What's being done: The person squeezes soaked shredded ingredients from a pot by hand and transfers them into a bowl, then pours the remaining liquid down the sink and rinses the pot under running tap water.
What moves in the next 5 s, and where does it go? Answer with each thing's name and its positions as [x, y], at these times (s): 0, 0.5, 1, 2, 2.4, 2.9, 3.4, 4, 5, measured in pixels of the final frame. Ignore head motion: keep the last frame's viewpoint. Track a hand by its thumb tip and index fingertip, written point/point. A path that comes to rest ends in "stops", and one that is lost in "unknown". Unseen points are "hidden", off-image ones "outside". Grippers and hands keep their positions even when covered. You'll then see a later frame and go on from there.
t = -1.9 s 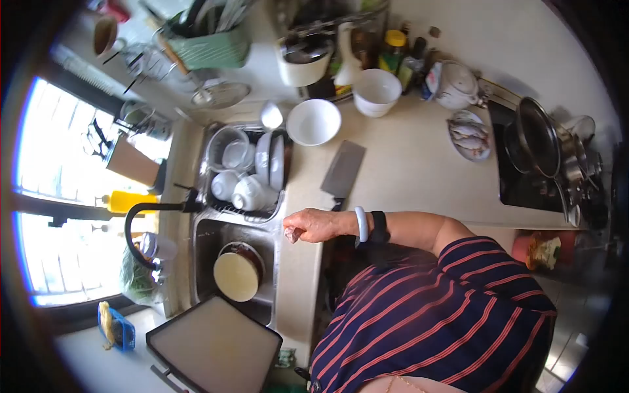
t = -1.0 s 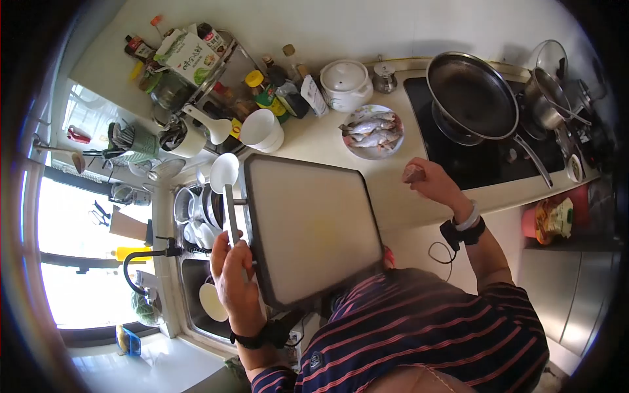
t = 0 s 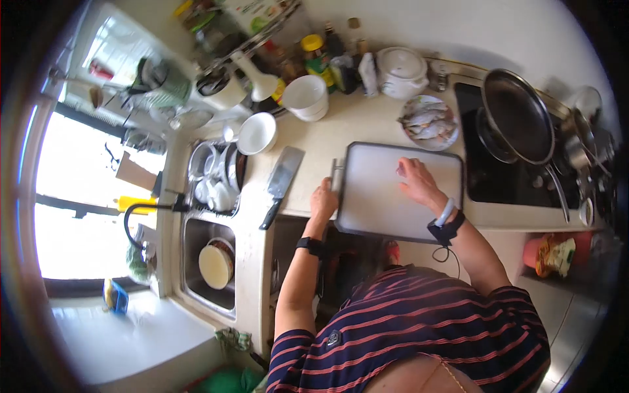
white cutting board with dark rim: [400, 193] [391, 175] [391, 175] [391, 175] [391, 175] [391, 175] [391, 175] [391, 175] hidden
cleaver with black handle: [283, 178] [281, 177] [262, 189] [282, 170] stops
cream enamel bowl: [214, 265] [214, 265] [214, 265] [214, 265] [214, 265] [216, 267] [208, 277] [201, 285] [191, 298]
round steel pot: [222, 255] [222, 255] [222, 255] [222, 255] [222, 255] [222, 255] [222, 255] [222, 255] [245, 260]
left hand: [331, 191]/[328, 177] [280, 218]/[272, 206] [272, 301]/[261, 293] [229, 329]/[224, 325] [221, 315]/[217, 313] [223, 311]/[220, 309] [202, 280]/[208, 289] [204, 295]/[196, 303] [191, 305]/[184, 315]
right hand: [403, 179]/[402, 164] [370, 206]/[364, 193] [290, 246]/[283, 242] [272, 189]/[266, 187] [212, 251]/[213, 249] [225, 257]/[225, 255] [226, 277]/[226, 277] [218, 277]/[227, 276] [223, 230]/[225, 230]

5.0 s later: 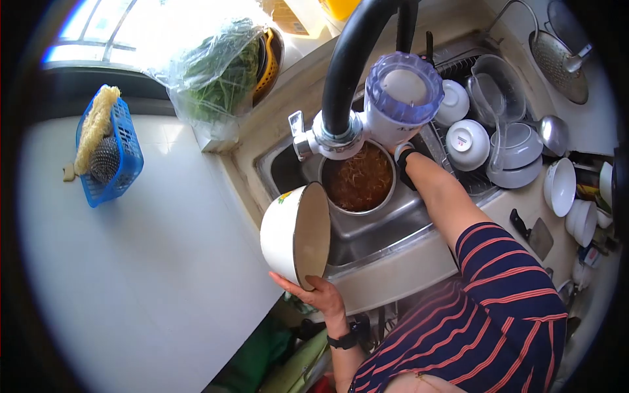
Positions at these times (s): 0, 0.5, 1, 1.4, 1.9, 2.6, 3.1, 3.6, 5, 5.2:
cream enamel bowl: [297, 236] [294, 271] [330, 295] [341, 301] [337, 305] stops
round steel pot: [358, 177] [356, 175] [356, 175] [356, 175] [356, 175] [356, 175] [356, 175] [358, 171] [368, 195] [370, 195]
soaked brown shredded ingredients: [358, 178] [358, 178] [353, 179] [352, 178] [352, 180] [351, 178] [352, 181] [356, 173] [368, 199] [370, 199]
left hand: [308, 271]/[273, 273] [303, 302]/[268, 302] [335, 324]/[321, 305] [343, 326]/[338, 307] [340, 327]/[336, 311] [327, 328]/[322, 318] [370, 308]/[367, 286] [377, 268]/[379, 255] [329, 318]/[327, 306] [329, 319]/[327, 307]
right hand: [378, 130]/[377, 129] [371, 156]/[362, 142] [372, 179]/[350, 168] [364, 169]/[357, 165] [358, 173]/[355, 171] [369, 187]/[349, 178] [365, 162]/[354, 158] [383, 164]/[378, 159] [400, 178]/[389, 171] [404, 179]/[391, 171]

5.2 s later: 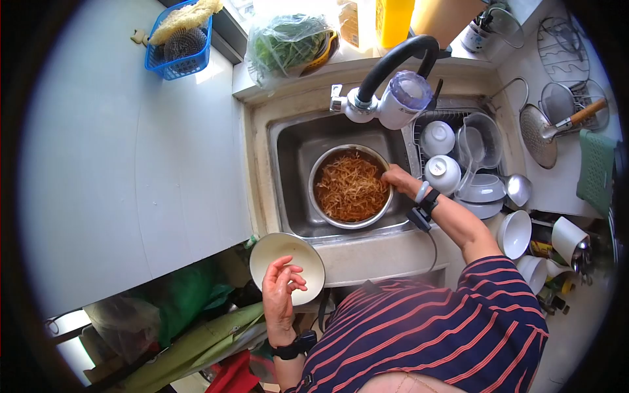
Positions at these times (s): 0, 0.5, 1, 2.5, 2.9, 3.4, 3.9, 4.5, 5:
round steel pot: [351, 187] [354, 187] [357, 184] [374, 254] stops
soaked brown shredded ingredients: [351, 188] [353, 188] [356, 187] [370, 259] [370, 259] [363, 268] [364, 258] [364, 256] [369, 248]
left hand: [287, 266]/[289, 255] [284, 274]/[285, 263] [282, 275]/[284, 265] [274, 298]/[275, 290] [281, 296]/[280, 288] [285, 306]/[285, 297] [296, 310]/[296, 301] [352, 275]/[354, 269] [355, 270]/[356, 263]
right hand: [383, 180]/[375, 172] [389, 181]/[380, 174] [392, 176]/[384, 170] [411, 258]/[398, 241] [408, 256]/[402, 229] [382, 276]/[378, 247] [381, 259]/[371, 252] [381, 258]/[380, 247] [390, 271]/[385, 262]

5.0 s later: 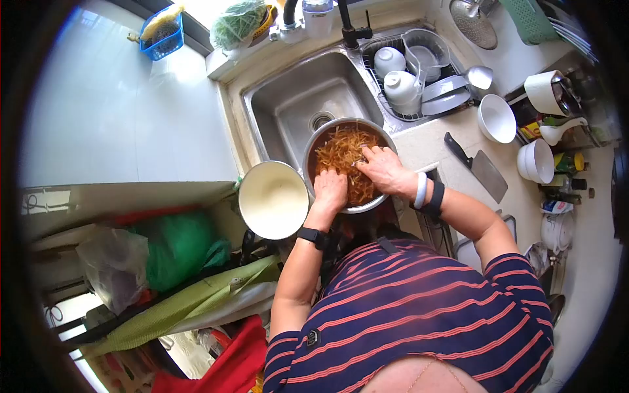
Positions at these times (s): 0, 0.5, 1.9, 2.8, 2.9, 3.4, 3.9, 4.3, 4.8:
left hand: [339, 185]/[339, 180] [339, 166]/[341, 160] [347, 155]/[348, 148] [343, 171]/[344, 143] [346, 181]/[347, 153] [348, 187]/[345, 171] [335, 164]/[342, 151] [335, 155]/[339, 145] [334, 162]/[340, 146]
right hand: [372, 174]/[364, 165] [361, 161]/[359, 159] [360, 156]/[352, 144] [373, 162]/[360, 140] [374, 168]/[363, 150] [367, 175]/[365, 168] [360, 156]/[355, 149] [356, 147]/[354, 139] [363, 163]/[356, 152]

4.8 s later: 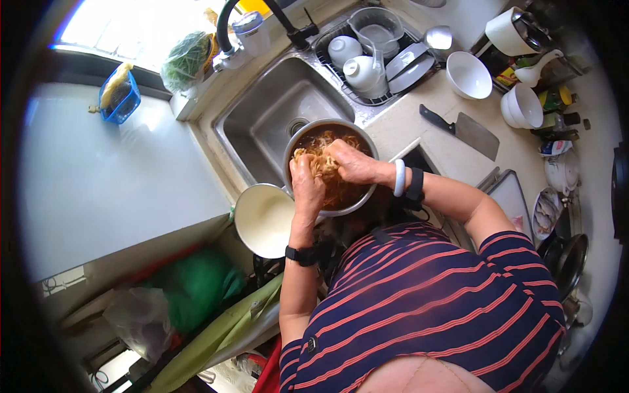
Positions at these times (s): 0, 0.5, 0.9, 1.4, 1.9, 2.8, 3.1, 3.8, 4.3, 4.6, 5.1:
left hand: [311, 170]/[312, 153] [325, 188]/[321, 160] [332, 187]/[332, 169] [313, 171]/[314, 157] [313, 161]/[309, 157] [307, 157]/[301, 140] [320, 149]/[316, 135] [311, 146]/[314, 145] [308, 161]/[308, 151] [322, 173]/[315, 151] [314, 159]/[313, 155]
right hand: [341, 162]/[331, 153] [351, 168]/[343, 160] [348, 170]/[347, 164] [339, 155]/[335, 151] [333, 153]/[335, 150] [336, 142]/[326, 128] [329, 150]/[313, 133] [318, 142]/[317, 139] [339, 144]/[328, 136] [340, 156]/[327, 145] [328, 154]/[323, 155]

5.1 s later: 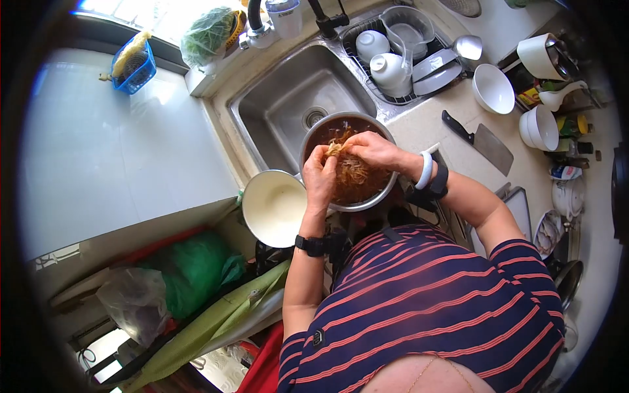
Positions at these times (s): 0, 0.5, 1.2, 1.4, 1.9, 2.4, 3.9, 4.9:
left hand: [334, 151]/[334, 147] [333, 147]/[338, 148] [353, 191]/[341, 157] [352, 188]/[343, 160] [340, 166]/[341, 148] [336, 169]/[338, 153] [338, 154]/[338, 147] [356, 188]/[354, 170]
right hand: [349, 147]/[344, 148] [344, 144]/[340, 144] [367, 172]/[353, 148] [366, 169]/[354, 151] [359, 158]/[342, 138] [362, 151]/[349, 137] [358, 145]/[349, 137] [369, 174]/[364, 165]

